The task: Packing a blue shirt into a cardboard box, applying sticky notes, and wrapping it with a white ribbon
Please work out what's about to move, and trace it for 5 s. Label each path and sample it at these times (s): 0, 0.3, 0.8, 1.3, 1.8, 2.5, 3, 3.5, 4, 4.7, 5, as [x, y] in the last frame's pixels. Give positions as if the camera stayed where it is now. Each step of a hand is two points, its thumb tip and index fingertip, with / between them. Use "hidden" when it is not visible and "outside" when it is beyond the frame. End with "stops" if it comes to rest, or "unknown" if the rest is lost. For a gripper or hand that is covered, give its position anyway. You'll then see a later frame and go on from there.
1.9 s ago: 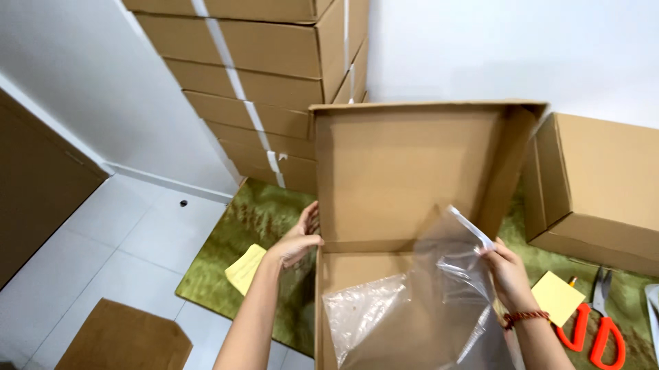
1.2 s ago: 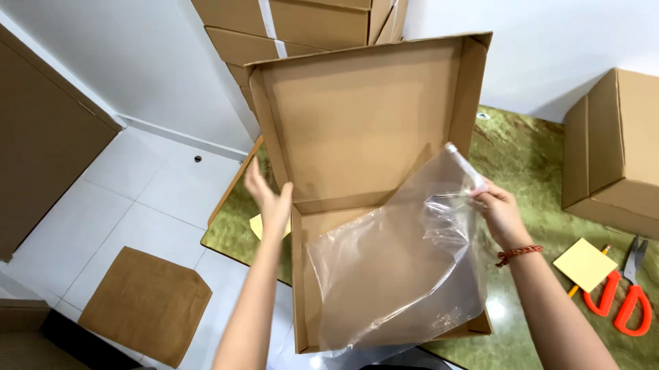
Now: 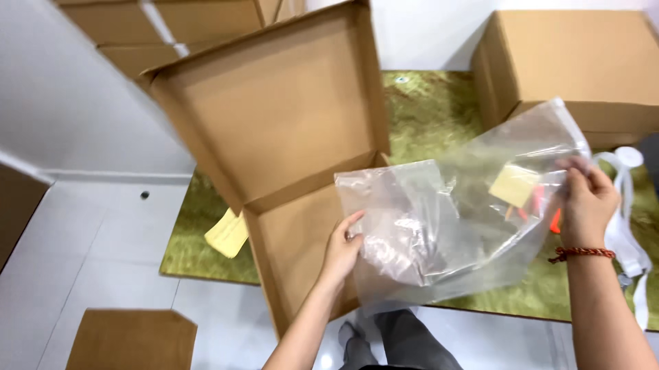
brown cardboard mailer box: [314, 190] [314, 190] [314, 190] [314, 190] [314, 190] [329, 180] [342, 224] [349, 251] [345, 240] [336, 173] [323, 142]
clear plastic zip bag: [463, 216] [562, 169] [492, 52] [399, 106] [403, 105] [404, 75] stops
left hand: [359, 237]/[364, 212] [428, 153]/[437, 131] [396, 15]/[380, 4] [425, 137]/[409, 123] [441, 135]/[429, 121] [283, 278]/[281, 272] [257, 305]/[263, 293] [257, 338]/[272, 319] [246, 332]/[263, 306] [186, 203]/[205, 198] [183, 163]/[192, 157]
right hand: [569, 174]/[565, 162] outside [606, 30]/[598, 3] [458, 104]/[457, 87] [430, 117]/[435, 103] [353, 18]/[343, 10] [448, 108]/[452, 103] [455, 267]/[456, 255] [446, 256]/[445, 245] [451, 107]/[434, 98] [441, 67]/[420, 75]

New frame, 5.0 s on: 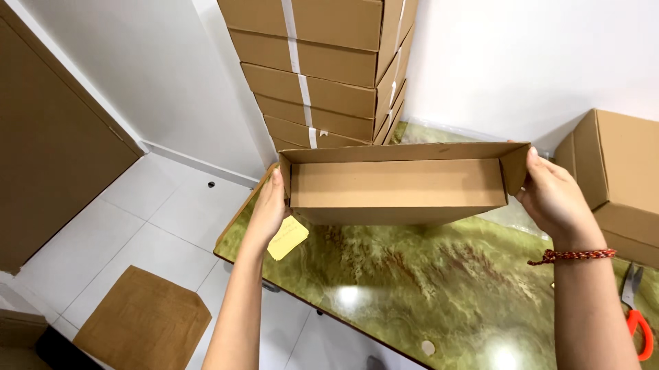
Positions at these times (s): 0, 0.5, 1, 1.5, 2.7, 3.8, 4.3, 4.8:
brown cardboard mailer box: [396, 187] [394, 182] [393, 180] [391, 185] [414, 242] [645, 194] [639, 179] [649, 145]
left hand: [277, 169]/[279, 167] [281, 149]/[279, 151] [282, 141]/[282, 146] [312, 161]/[287, 143] [313, 301]/[315, 281] [651, 224]/[602, 182] [649, 204]/[640, 158] [515, 258]/[497, 240]
right hand: [529, 151]/[505, 153] [521, 129]/[506, 157] [517, 122]/[527, 162] [494, 171]/[503, 148] [546, 336]/[555, 344] outside outside [634, 247]/outside

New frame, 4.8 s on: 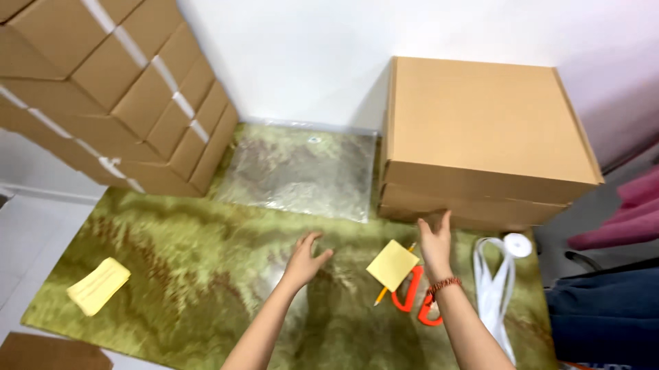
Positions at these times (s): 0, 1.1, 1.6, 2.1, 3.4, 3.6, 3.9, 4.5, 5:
brown cardboard mailer box: hidden outside outside outside [271, 274] [265, 289] [258, 276] [290, 266] [290, 266]
yellow handwritten sticky note: hidden outside outside outside outside outside outside [186, 270] [159, 263]
left hand: [332, 251]/[322, 234] [34, 204]/[51, 189] [5, 199]/[28, 185] outside/[13, 188] [103, 346]/[131, 314] [128, 357]/[152, 334] [142, 341]/[150, 324] [190, 261]/[187, 255] [162, 254]/[166, 254]
right hand: [418, 220]/[449, 211] outside outside outside [344, 355]/[324, 338] [317, 362]/[305, 348] outside/[284, 344] [217, 287]/[223, 273] [201, 247]/[212, 228]

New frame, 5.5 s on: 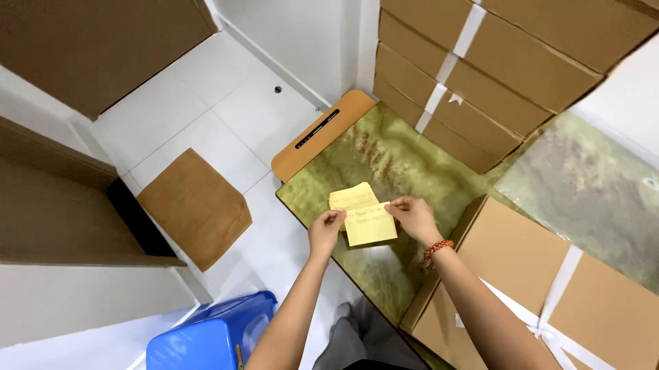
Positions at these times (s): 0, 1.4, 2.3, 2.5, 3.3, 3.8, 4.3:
yellow handwritten sticky note: [370, 224] [354, 207] stops
long white ribbon: [543, 329] [543, 329] [543, 329] [543, 329] [543, 329] [537, 326] [524, 323]
left hand: [347, 213]/[344, 215] [334, 194]/[332, 194] [334, 193]/[326, 193] [332, 194]/[326, 193] [447, 261]/[453, 256] [494, 328]/[499, 315] [488, 302]/[479, 304]
right hand: [386, 209]/[389, 206] [370, 195]/[374, 197] [369, 193]/[380, 190] [375, 194]/[380, 189] [552, 296]/[553, 288] [550, 353]/[561, 357] [571, 367]/outside

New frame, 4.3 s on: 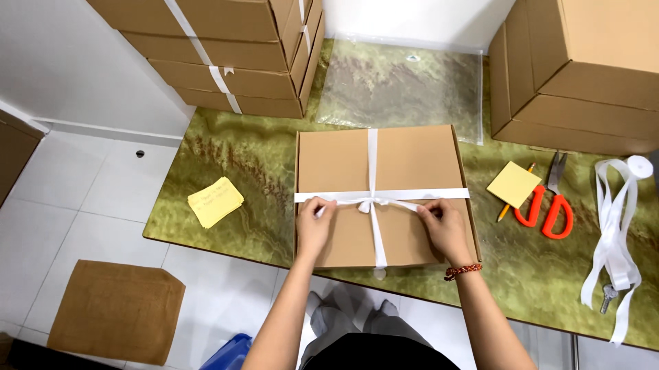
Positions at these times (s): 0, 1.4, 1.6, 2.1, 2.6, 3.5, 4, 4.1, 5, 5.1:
brown cardboard mailer box: [381, 197] [381, 199] [382, 200] [382, 198] [382, 198] [381, 199] [390, 199] [396, 195] [422, 200] [421, 206]
long white ribbon: [372, 200] [390, 193] [402, 193] [396, 196] [407, 195] [381, 194] [389, 197] [394, 191] [421, 180] [419, 174]
left hand: [335, 203]/[332, 209] [392, 152]/[395, 148] [368, 90]/[369, 82] [367, 192]/[370, 185] [375, 215]/[383, 208] [308, 208]/[282, 194] [310, 198]/[293, 193] [305, 187]/[294, 180] [328, 162]/[326, 166] [325, 149]/[325, 153]
right hand: [417, 209]/[423, 210] [440, 210]/[476, 192] [444, 209]/[476, 197] [404, 214]/[444, 182] [483, 236]/[507, 208] [459, 215]/[455, 228] [474, 218]/[464, 228] [484, 218]/[472, 230] [517, 227]/[501, 227] [518, 228]/[500, 231]

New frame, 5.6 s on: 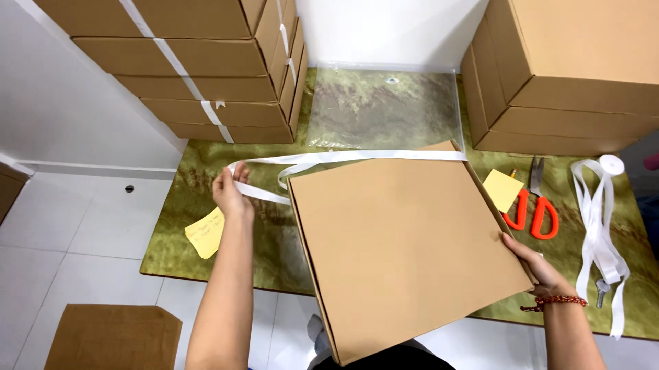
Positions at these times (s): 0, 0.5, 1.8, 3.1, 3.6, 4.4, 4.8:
brown cardboard mailer box: [402, 247] [386, 257] [421, 186] [380, 188] stops
long white ribbon: [324, 158] [305, 172] [284, 206] [319, 307] [370, 359] outside outside
left hand: [226, 168]/[227, 170] [260, 171]/[261, 169] [303, 237]/[300, 233] [336, 364]/[356, 351] outside outside outside
right hand: [505, 237]/[490, 244] [484, 232]/[476, 247] [508, 200]/[496, 204] [343, 363]/outside [393, 355]/[382, 341] outside/[419, 357] outside

